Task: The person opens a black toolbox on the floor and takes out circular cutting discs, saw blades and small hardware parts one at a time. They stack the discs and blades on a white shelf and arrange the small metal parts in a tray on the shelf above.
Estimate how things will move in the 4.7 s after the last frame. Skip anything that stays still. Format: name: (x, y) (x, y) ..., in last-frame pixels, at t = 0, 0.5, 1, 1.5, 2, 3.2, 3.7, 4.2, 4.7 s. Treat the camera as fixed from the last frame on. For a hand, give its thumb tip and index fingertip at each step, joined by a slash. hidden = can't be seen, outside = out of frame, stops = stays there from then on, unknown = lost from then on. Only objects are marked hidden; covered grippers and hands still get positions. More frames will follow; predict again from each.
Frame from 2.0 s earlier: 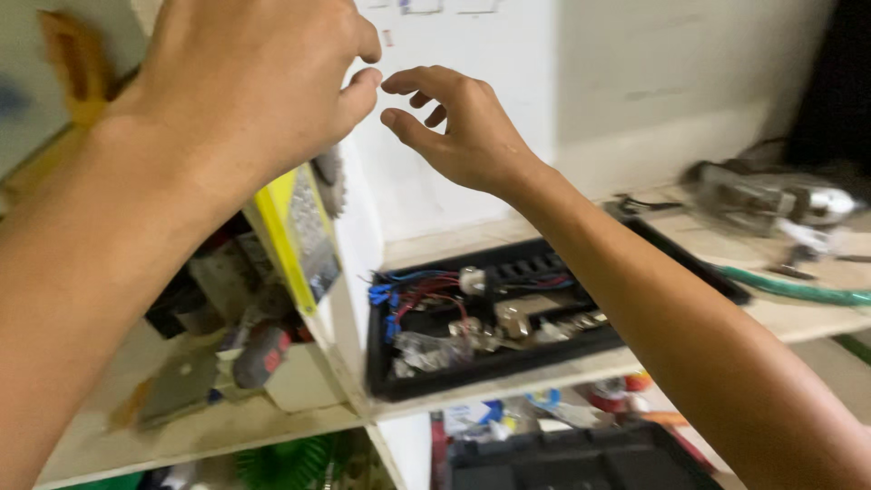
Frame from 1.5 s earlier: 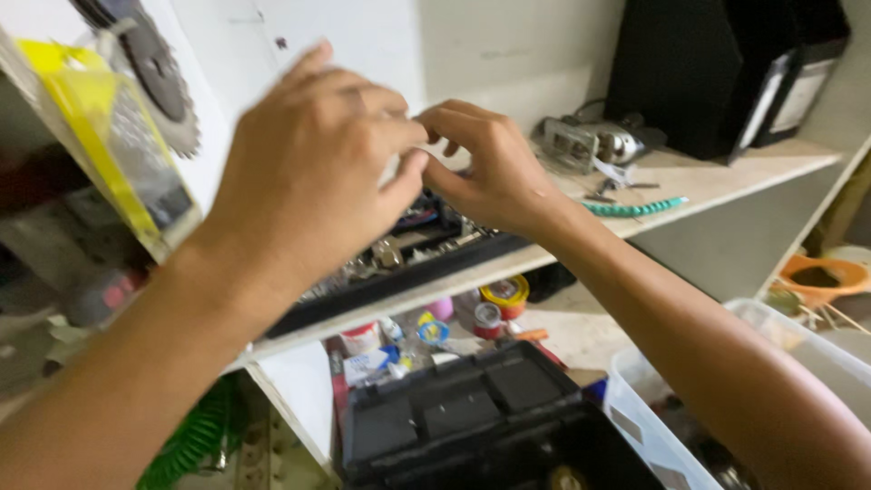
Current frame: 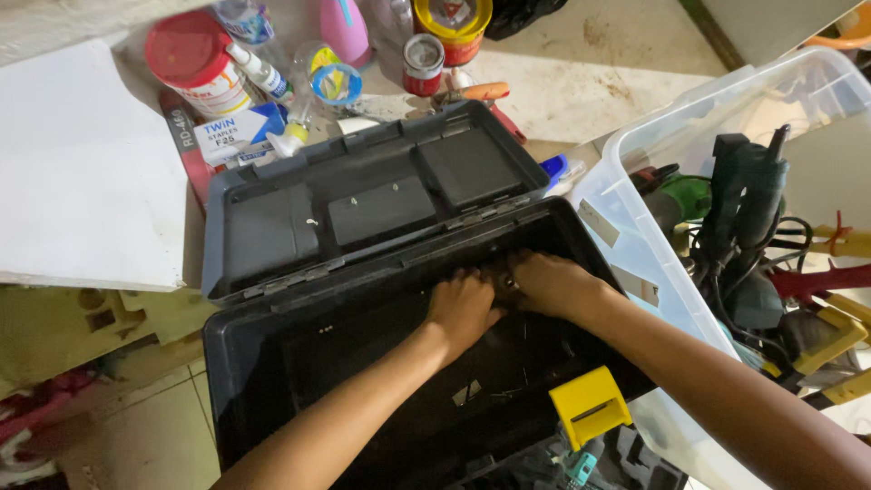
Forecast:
yellow and black grinding disc: (508, 283) (505, 286) (510, 282) (504, 278) (385, 272) hidden hidden hidden hidden
left hand: (499, 315)/(482, 288) (494, 315)/(480, 290) (499, 313)/(484, 287) (489, 311)/(473, 260) (405, 304)/(373, 208) unknown
right hand: (516, 302)/(513, 267) (514, 310)/(513, 271) (525, 308)/(513, 267) (511, 318)/(501, 267) (466, 304)/(426, 237) unknown

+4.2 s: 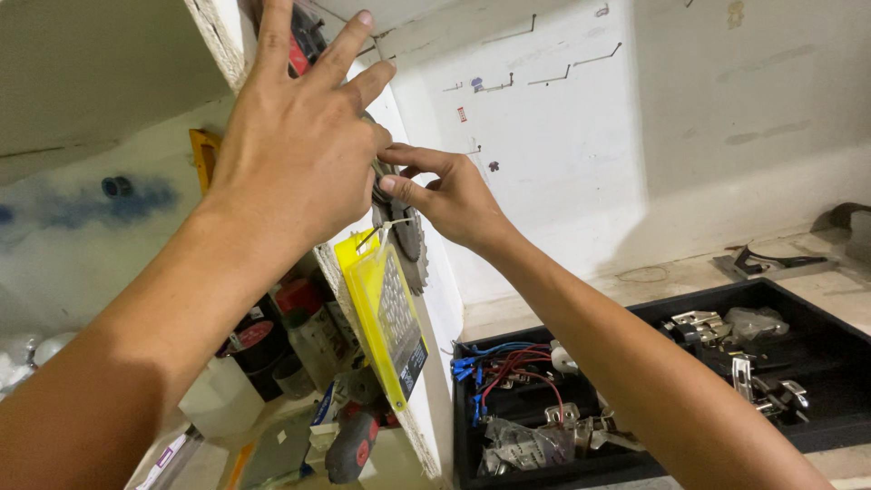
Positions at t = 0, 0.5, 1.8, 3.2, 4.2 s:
left hand: (366, 158)/(373, 149) (368, 148)/(385, 148) (365, 148)/(382, 151) (378, 178)/(395, 166) outside
right hand: (385, 184)/(381, 156) (399, 226)/(403, 158) (391, 224)/(389, 185) (439, 234)/(408, 160) outside

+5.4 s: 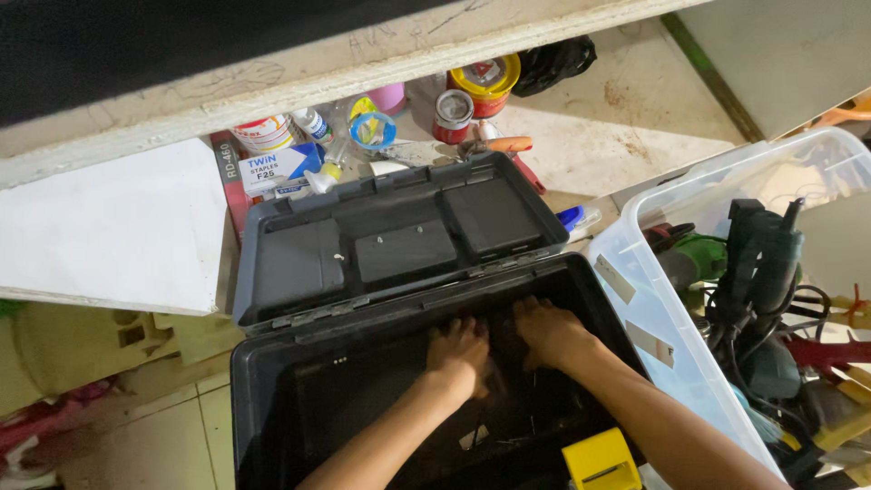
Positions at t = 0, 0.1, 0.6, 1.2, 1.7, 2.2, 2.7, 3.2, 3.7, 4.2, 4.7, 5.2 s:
small toothed circular saw blade: hidden hidden (462, 348) (463, 397) (445, 443) (383, 467) (302, 450) hidden hidden hidden hidden hidden
left hand: (483, 395)/(480, 329) (467, 397)/(473, 328) (460, 374)/(461, 360) (457, 387)/(455, 381) (419, 438)/(429, 422) (345, 476)/(354, 448) outside/(244, 488) unknown
right hand: (532, 369)/(522, 309) (533, 370)/(522, 311) (530, 371)/(519, 311) (487, 407)/(482, 363) (475, 440)/(465, 413) (413, 442)/(407, 422) (366, 435)/(347, 405) unknown

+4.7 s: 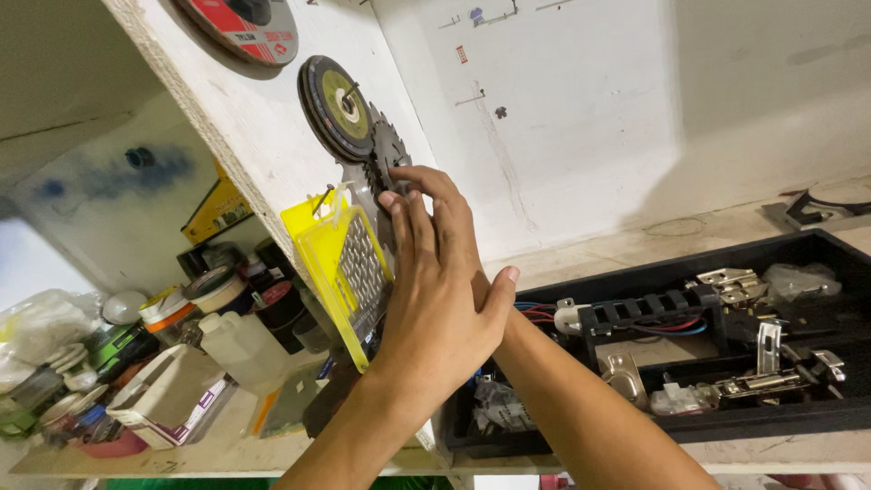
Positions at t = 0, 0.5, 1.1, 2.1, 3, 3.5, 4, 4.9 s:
small toothed circular saw blade: (389, 157) (390, 156) (387, 175) stops
red and black cutting disc: hidden hidden hidden outside outside outside outside (353, 121)
left hand: (510, 275)/(429, 184) (519, 278)/(437, 204) (569, 387)/(465, 286) outside outside outside outside (537, 254)/(544, 260)
right hand: (405, 218)/(401, 173) (412, 220)/(404, 182) (460, 288)/(459, 257) outside outside outside outside/(762, 485) (370, 168)/(407, 85)

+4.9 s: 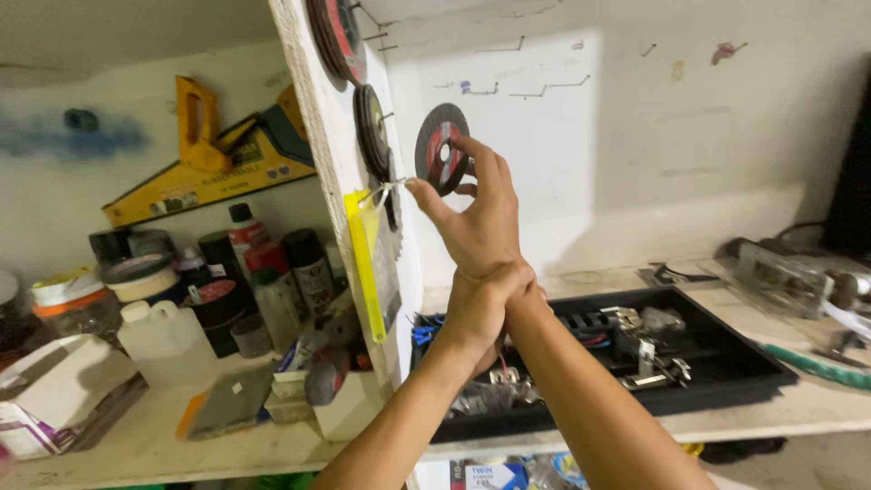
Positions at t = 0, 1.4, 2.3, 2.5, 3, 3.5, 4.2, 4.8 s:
red and black cutting disc: (442, 148) (388, 130) (400, 158) stops
left hand: (526, 270)/(528, 275) (485, 222)/(478, 220) (660, 431)/(643, 371) outside/(726, 450) outside outside outside outside
right hand: (411, 185)/(454, 135) (386, 156)/(401, 127) (580, 311)/(569, 292) (687, 423)/(667, 405) outside outside outside outside

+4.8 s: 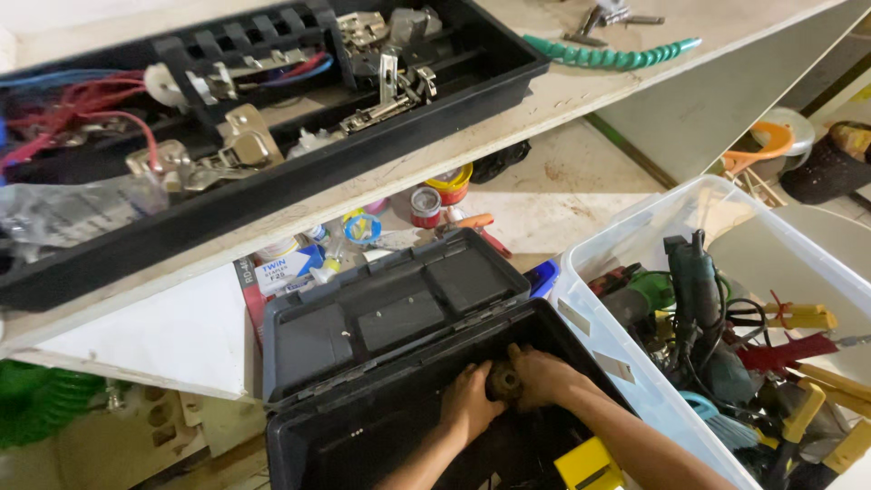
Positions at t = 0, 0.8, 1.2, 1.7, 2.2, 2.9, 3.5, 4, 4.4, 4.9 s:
dark-rimmed disc with yellow label: (506, 381) (423, 277) hidden hidden hidden hidden hidden hidden hidden hidden
left hand: (503, 404)/(489, 361) (397, 345)/(356, 232) unknown
right hand: (521, 409)/(512, 347) (436, 342)/(434, 191) unknown

